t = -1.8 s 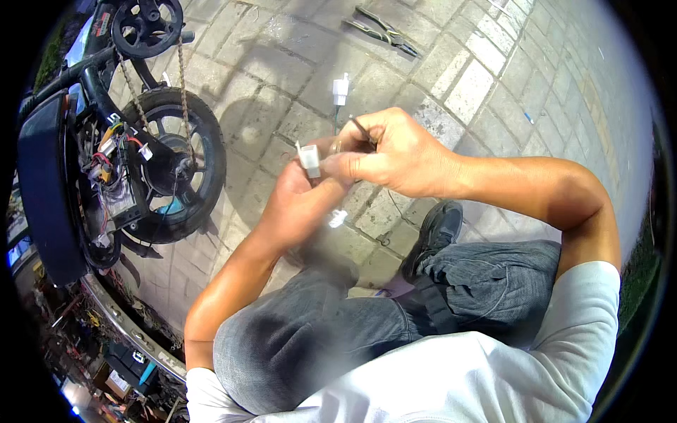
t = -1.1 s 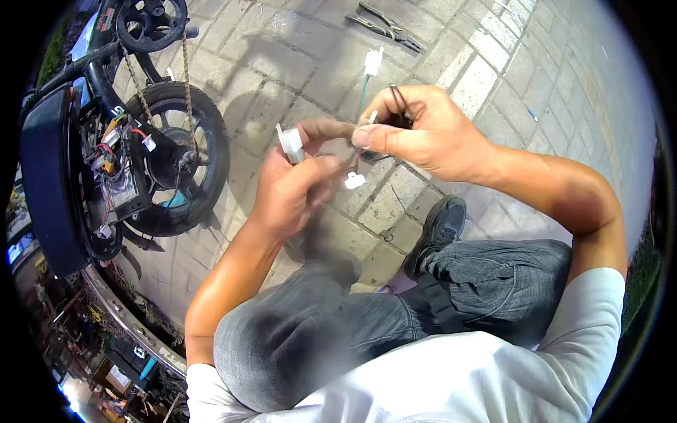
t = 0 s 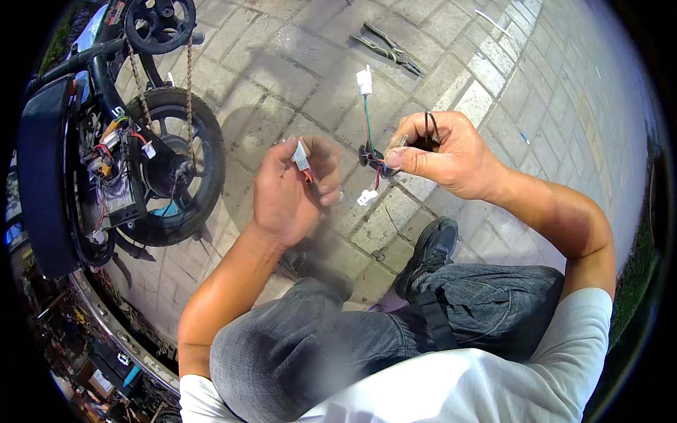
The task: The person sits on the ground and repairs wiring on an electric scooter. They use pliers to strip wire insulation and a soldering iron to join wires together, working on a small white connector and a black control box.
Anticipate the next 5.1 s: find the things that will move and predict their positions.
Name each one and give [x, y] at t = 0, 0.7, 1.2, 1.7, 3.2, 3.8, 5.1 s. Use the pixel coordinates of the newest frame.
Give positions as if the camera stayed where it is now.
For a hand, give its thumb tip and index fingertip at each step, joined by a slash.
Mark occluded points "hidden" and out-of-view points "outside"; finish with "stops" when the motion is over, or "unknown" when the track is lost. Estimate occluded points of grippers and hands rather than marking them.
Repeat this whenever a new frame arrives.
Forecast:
white connector with wires and small black module: [301, 159] [301, 155] [300, 154] [303, 154] [270, 200] [265, 223] [298, 189]
black control box with colored wires and white plugs: [385, 164] [380, 163] [368, 165] [363, 164] [370, 176] [373, 179] [368, 174]
metal tweezers: [431, 128] [424, 128] [412, 130] [407, 132] [347, 148] [336, 150] [328, 197]
left hand: [289, 139]/[323, 149] [289, 135]/[320, 145] [285, 133]/[318, 146] [283, 130]/[316, 146] [255, 179]/[278, 190] [250, 206]/[271, 211] [289, 175]/[301, 172]
right hand: [390, 162]/[392, 161] [385, 164]/[388, 162] [376, 166]/[377, 162] [371, 168]/[375, 166] [339, 167]/[348, 168] [331, 166]/[340, 163] [309, 200]/[309, 199]

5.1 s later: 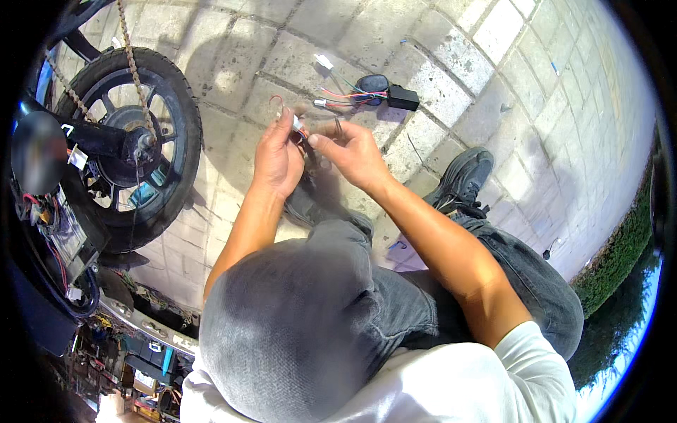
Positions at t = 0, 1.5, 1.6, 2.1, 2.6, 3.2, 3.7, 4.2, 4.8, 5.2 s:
white connector with wires and small black module: [297, 126] [278, 138] [276, 137] [278, 137] [279, 135] [283, 141] [286, 144] [292, 157] [282, 160] [276, 160]
metal tweezers: [340, 131] [309, 123] [307, 120] [302, 126] [327, 118] [334, 83] [329, 81] [310, 97] [310, 145] [308, 163]
left hand: [283, 110]/[297, 102] [271, 136]/[285, 134] [272, 135]/[286, 135] [266, 131]/[281, 129] [265, 132]/[286, 128] [269, 138]/[290, 133] [270, 141]/[296, 135] [294, 171]/[298, 149] [292, 171]/[279, 150] [287, 165]/[271, 153]
right hand: [314, 138]/[314, 135] [290, 144]/[296, 147] [290, 142]/[296, 143] [288, 151]/[292, 151] [317, 89]/[310, 113] [314, 92]/[308, 98] [309, 99]/[308, 101] [297, 117]/[297, 107] [302, 153]/[293, 149] [303, 162]/[290, 159]

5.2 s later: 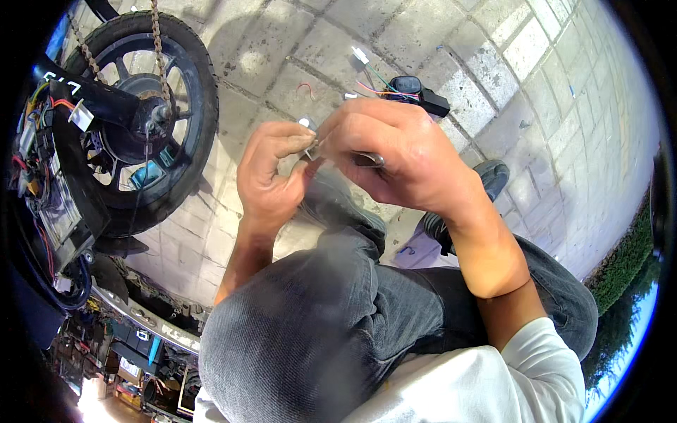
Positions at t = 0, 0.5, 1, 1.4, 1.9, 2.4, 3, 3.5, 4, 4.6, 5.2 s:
white connector with wires and small black module: [311, 151] [311, 150] [311, 147] [307, 142] [306, 142] [310, 146] [327, 128] [300, 116] [318, 117] stops
metal tweezers: [357, 157] [353, 150] [346, 138] [345, 137] [344, 136] [343, 137] [344, 86] [354, 103] [360, 115] stops
left hand: [319, 158]/[308, 142] [319, 155]/[307, 141] [319, 154]/[305, 141] [312, 148]/[303, 135] [313, 148]/[302, 134] [316, 149]/[304, 137] [334, 141]/[327, 126] [286, 113]/[298, 101] [310, 114]/[319, 110] [323, 117]/[323, 106] [312, 115]/[318, 109]
right hand: [348, 155]/[340, 150] [338, 160]/[338, 144] [337, 150]/[336, 139] [338, 151]/[334, 136] [335, 147]/[329, 137] [337, 148]/[330, 136] [346, 98]/[347, 94] [325, 135]/[328, 120] [329, 135]/[327, 135] [337, 130]/[333, 132] [335, 121]/[333, 119]

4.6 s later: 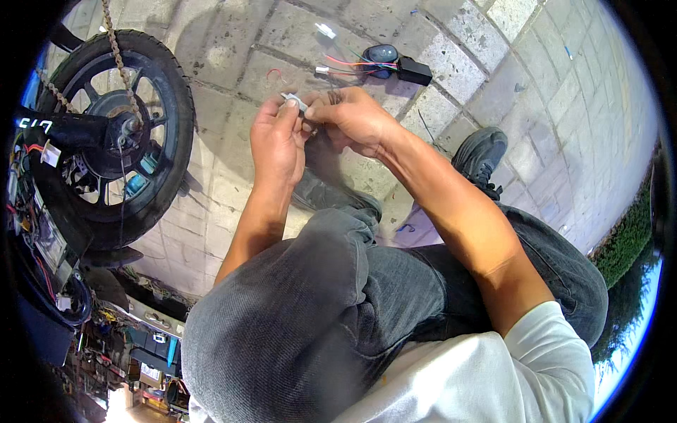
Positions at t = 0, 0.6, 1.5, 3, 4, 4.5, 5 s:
white connector with wires and small black module: [298, 104] [293, 101] [301, 117] [309, 89] [296, 94] [306, 98] [300, 94]
black control box with colored wires and white plugs: [413, 72] [413, 72] [413, 72] [409, 70] [397, 71] stops
metal tweezers: [333, 98] [335, 96] [330, 104] [336, 75] [340, 79] [340, 91] [343, 77]
left hand: [293, 101]/[293, 89] [282, 100]/[288, 94] [289, 114]/[290, 113] [298, 80]/[310, 72] [315, 78]/[315, 71] [320, 86]/[314, 74] [305, 82]/[308, 74]
right hand: [310, 113]/[307, 115] [305, 103]/[304, 101] [308, 116]/[315, 115] [345, 78]/[343, 71] [338, 84]/[338, 76] [327, 98]/[335, 83] [336, 86]/[343, 79]

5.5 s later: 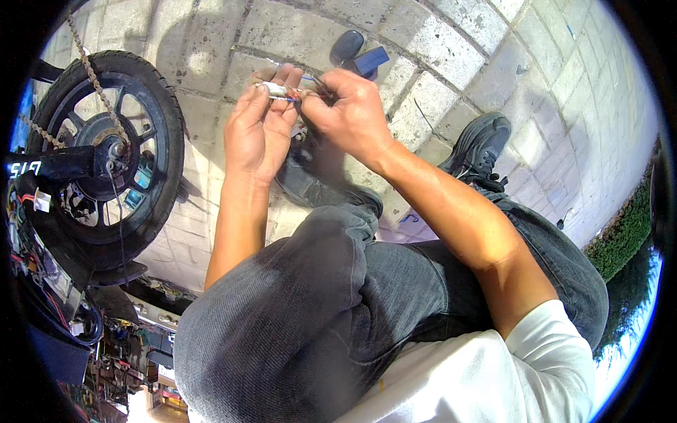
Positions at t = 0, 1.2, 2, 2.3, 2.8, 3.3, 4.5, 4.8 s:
white connector with wires and small black module: [277, 91] [286, 87] [300, 129] [283, 126] [263, 104] [273, 105] [269, 109] [273, 101]
black control box with colored wires and white plugs: [369, 61] [360, 60] [337, 116] [325, 113] [347, 59] [350, 56] [335, 44] [335, 44]
metal tweezers: [323, 88] [314, 77] [321, 71] [329, 73] [297, 106] [301, 95] [296, 91] [303, 90]
left hand: [262, 86]/[271, 69] [272, 83]/[278, 72] [290, 131]/[297, 113] [279, 131]/[277, 112] [253, 108]/[253, 97] [259, 108]/[264, 98] [256, 112]/[260, 99] [264, 105]/[267, 92]
right hand: [311, 98]/[322, 96] [301, 93]/[307, 87] [319, 89]/[322, 80] [335, 87]/[336, 79] [308, 112]/[301, 97] [310, 93]/[307, 93] [294, 92]/[297, 84] [300, 96]/[303, 86]

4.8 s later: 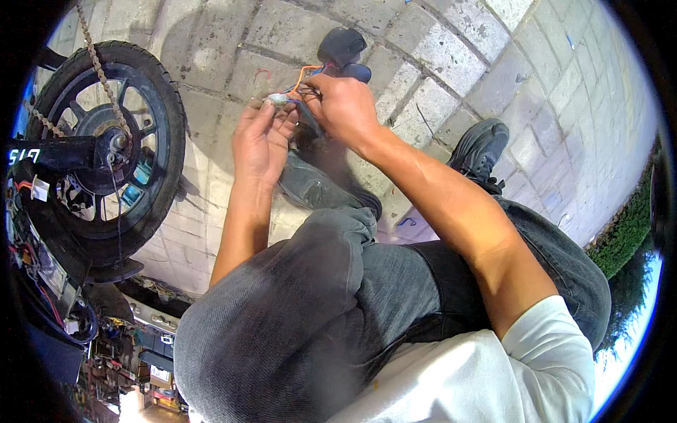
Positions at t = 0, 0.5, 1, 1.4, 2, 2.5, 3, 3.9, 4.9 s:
white connector with wires and small black module: [278, 100] [288, 104] [298, 106] [305, 106] [303, 98] [305, 93] [305, 86] [320, 91] [295, 78]
black control box with colored wires and white plugs: [343, 47] [344, 44] [345, 46] [355, 58] [343, 46] [342, 47] [352, 44] [326, 110] [368, 55]
metal tweezers: [308, 91] [297, 88] [300, 89] [296, 85] [307, 82] [316, 80] [318, 73] [324, 57] [327, 75]
left hand: [269, 104]/[272, 92] [276, 105]/[282, 94] [286, 109]/[292, 98] [296, 107]/[301, 92] [293, 98]/[299, 90] [294, 94]/[300, 87] [295, 86]/[299, 74] [313, 91]/[319, 77] [276, 80]/[285, 71]
right hand: [305, 96]/[308, 87] [308, 92]/[309, 76] [315, 88]/[320, 78] [320, 91]/[318, 79] [317, 90]/[317, 77] [327, 90]/[331, 80] [327, 94]/[313, 79] [317, 74]/[314, 67] [326, 91]/[331, 76]

